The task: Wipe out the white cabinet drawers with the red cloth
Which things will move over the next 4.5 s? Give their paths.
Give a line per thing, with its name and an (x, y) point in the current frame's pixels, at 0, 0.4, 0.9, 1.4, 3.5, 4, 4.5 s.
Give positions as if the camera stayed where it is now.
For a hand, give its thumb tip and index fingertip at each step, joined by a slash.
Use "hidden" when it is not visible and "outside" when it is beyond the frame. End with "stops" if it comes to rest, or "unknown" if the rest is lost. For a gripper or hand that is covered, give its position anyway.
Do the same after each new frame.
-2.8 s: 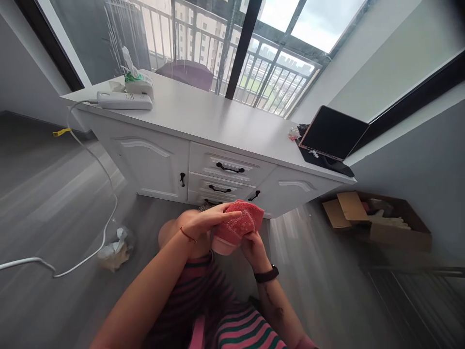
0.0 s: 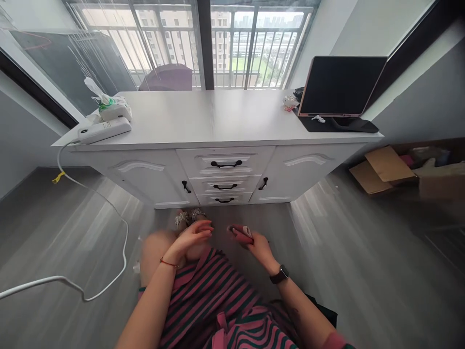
red cloth: (241, 234) (222, 198) (226, 215) (232, 232) hidden (234, 205) (263, 229)
white drawer with black handle: (225, 185) (225, 186) (227, 198) (230, 215) (231, 219) (228, 217) hidden
left hand: (211, 230)/(212, 223) (207, 216)/(209, 213) (215, 205)/(215, 205) (225, 214)/(227, 215) (227, 221)/(225, 218) (228, 218)/(224, 217) unknown
right hand: (247, 241)/(241, 232) (231, 201)/(227, 198) (233, 217)/(230, 216) (241, 235)/(232, 231) unknown

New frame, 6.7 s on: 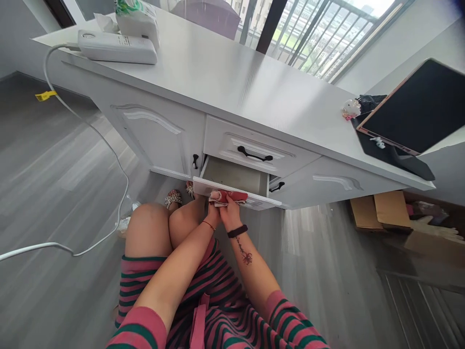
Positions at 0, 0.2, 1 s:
red cloth: hidden (254, 203) (250, 232)
white drawer with black handle: hidden (235, 196) (238, 174)

